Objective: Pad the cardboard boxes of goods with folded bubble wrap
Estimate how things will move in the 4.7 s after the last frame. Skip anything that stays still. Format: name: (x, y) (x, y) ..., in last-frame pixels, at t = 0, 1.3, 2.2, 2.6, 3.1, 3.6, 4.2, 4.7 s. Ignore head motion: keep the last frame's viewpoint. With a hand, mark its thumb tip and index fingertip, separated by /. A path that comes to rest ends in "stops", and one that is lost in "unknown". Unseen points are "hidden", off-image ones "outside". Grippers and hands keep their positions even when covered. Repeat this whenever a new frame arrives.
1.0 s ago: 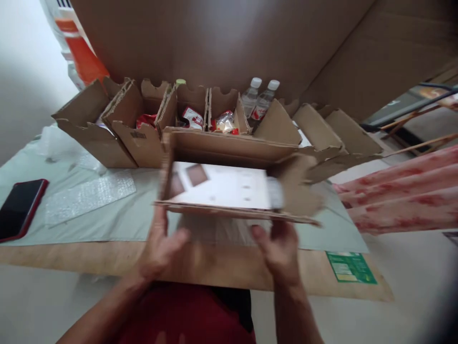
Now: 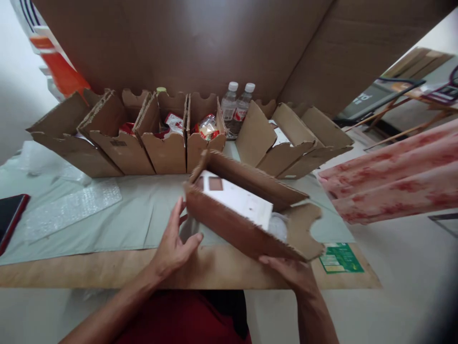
cardboard box with white carton: (247, 208) (255, 172) (247, 142) (238, 124) stops
cardboard box with clear snack bag: (205, 129) (205, 129) (205, 129) (205, 129) (204, 138) (255, 211) (218, 172) (222, 167)
left hand: (199, 233)/(181, 198) (241, 239)/(232, 200) (231, 232)/(227, 201) (230, 233)/(227, 202) (212, 224)/(207, 198) (182, 231)/(170, 199) (186, 218)/(170, 191) (181, 222)/(170, 194)
right hand: (260, 250)/(279, 224) (253, 213)/(270, 208) (232, 184)/(234, 173) (232, 183)/(231, 174) (210, 161)/(206, 162) (308, 256)/(322, 238) (237, 197)/(242, 191) (237, 202)/(241, 198)

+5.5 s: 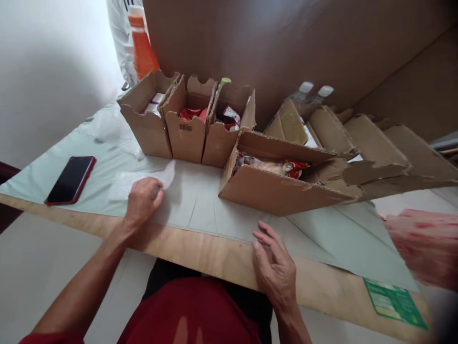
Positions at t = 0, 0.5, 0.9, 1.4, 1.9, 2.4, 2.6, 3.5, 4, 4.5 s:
bubble wrap sheet: (147, 182) (226, 240) (233, 238) (236, 233) (228, 233) (213, 226) (211, 225) (199, 204) (195, 203) (195, 201)
left hand: (162, 191)/(165, 191) (239, 265)/(245, 257) (217, 239)/(223, 233) (214, 235)/(219, 234) (194, 223)/(196, 218) (192, 195)/(197, 180) (193, 194)/(202, 180) (192, 251)/(201, 229) (185, 221)/(187, 208) (184, 217)/(186, 201)
right hand: (255, 242)/(251, 234) (255, 241)/(262, 223) (269, 242)/(269, 225) (275, 255)/(270, 244) (255, 228)/(253, 226) (242, 242)/(240, 233) (234, 238)/(236, 226) (215, 233)/(209, 234) (218, 232)/(216, 216) (206, 228)/(197, 222)

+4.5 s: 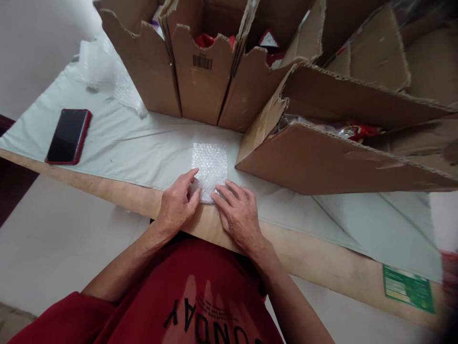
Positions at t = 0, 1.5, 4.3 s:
cardboard box with clear snack bag: (343, 137) (343, 137) (337, 146)
bubble wrap sheet: (210, 172) (215, 180) (457, 226)
left hand: (196, 189)/(198, 171) (201, 183)/(205, 172) (290, 172)/(280, 124)
right hand: (220, 202)/(209, 195) (223, 198)/(217, 187) (362, 198)/(375, 183)

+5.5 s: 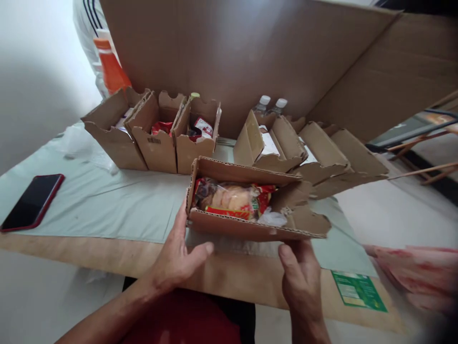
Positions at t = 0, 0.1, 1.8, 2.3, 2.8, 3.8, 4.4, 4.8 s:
cardboard box with clear snack bag: (247, 203) (237, 204) (239, 168) (238, 145) (239, 126) stops
cardboard box with red-and-white pouch: (197, 134) (197, 134) (197, 134) (197, 134) (197, 134) (210, 194) (233, 199) (236, 185)
left hand: (212, 238)/(194, 193) (204, 236)/(191, 197) (242, 256)/(234, 210) (253, 199)/(243, 170) (214, 216)/(215, 192) (145, 226)/(144, 210) (194, 214)/(187, 186) (199, 214)/(191, 185)
right hand: (282, 242)/(283, 219) (269, 242)/(272, 221) unknown

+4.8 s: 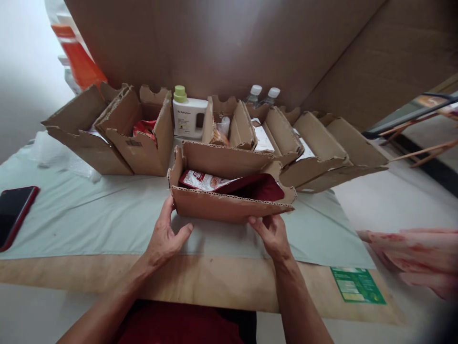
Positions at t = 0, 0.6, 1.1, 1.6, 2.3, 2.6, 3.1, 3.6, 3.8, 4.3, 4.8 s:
bubble wrap sheet: (84, 170) (84, 170) (84, 170) (66, 202) (155, 232) (132, 250) (156, 223) (155, 226) (157, 225) (155, 227) (152, 229)
left hand: (189, 221)/(178, 190) (181, 241)/(184, 212) (94, 189)/(93, 177) (58, 219)/(67, 216) (129, 271)/(135, 256) (123, 257)/(134, 258) (136, 221)/(132, 202) (133, 255)/(141, 251) (136, 247)/(141, 235) (139, 255)/(138, 233) (140, 242)/(144, 228)
right hand: (249, 213)/(248, 202) (239, 226)/(245, 215) (198, 241)/(202, 231) (195, 243)/(198, 234) (163, 256)/(152, 248) (129, 298)/(113, 287) (161, 263)/(150, 268) (158, 258)/(152, 241) (171, 248)/(166, 231) (162, 253)/(155, 251) (163, 252)/(155, 245)

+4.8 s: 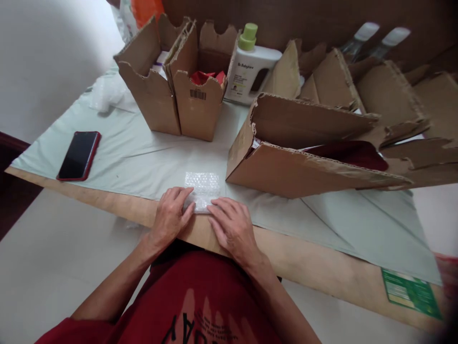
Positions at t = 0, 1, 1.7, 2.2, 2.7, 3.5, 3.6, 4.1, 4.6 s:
cardboard box with red-and-white pouch: (309, 151) (309, 151) (309, 151) (314, 157) (311, 156) (283, 159) (289, 160) (404, 173) (428, 177)
bubble wrap sheet: (201, 192) (202, 208) (273, 229) (356, 165) (283, 172) (292, 165) stops
left hand: (191, 201)/(194, 190) (193, 212)/(183, 189) (249, 223)/(251, 195) (261, 171)/(281, 172) (259, 171)/(281, 173) unknown
right hand: (213, 214)/(206, 206) (210, 214)/(203, 209) (283, 237)/(274, 226) (389, 161)/(360, 167) (303, 175)/(305, 183) (337, 195)/(339, 177) (331, 195)/(322, 184) (444, 236)/(421, 214) (454, 242)/(420, 209)

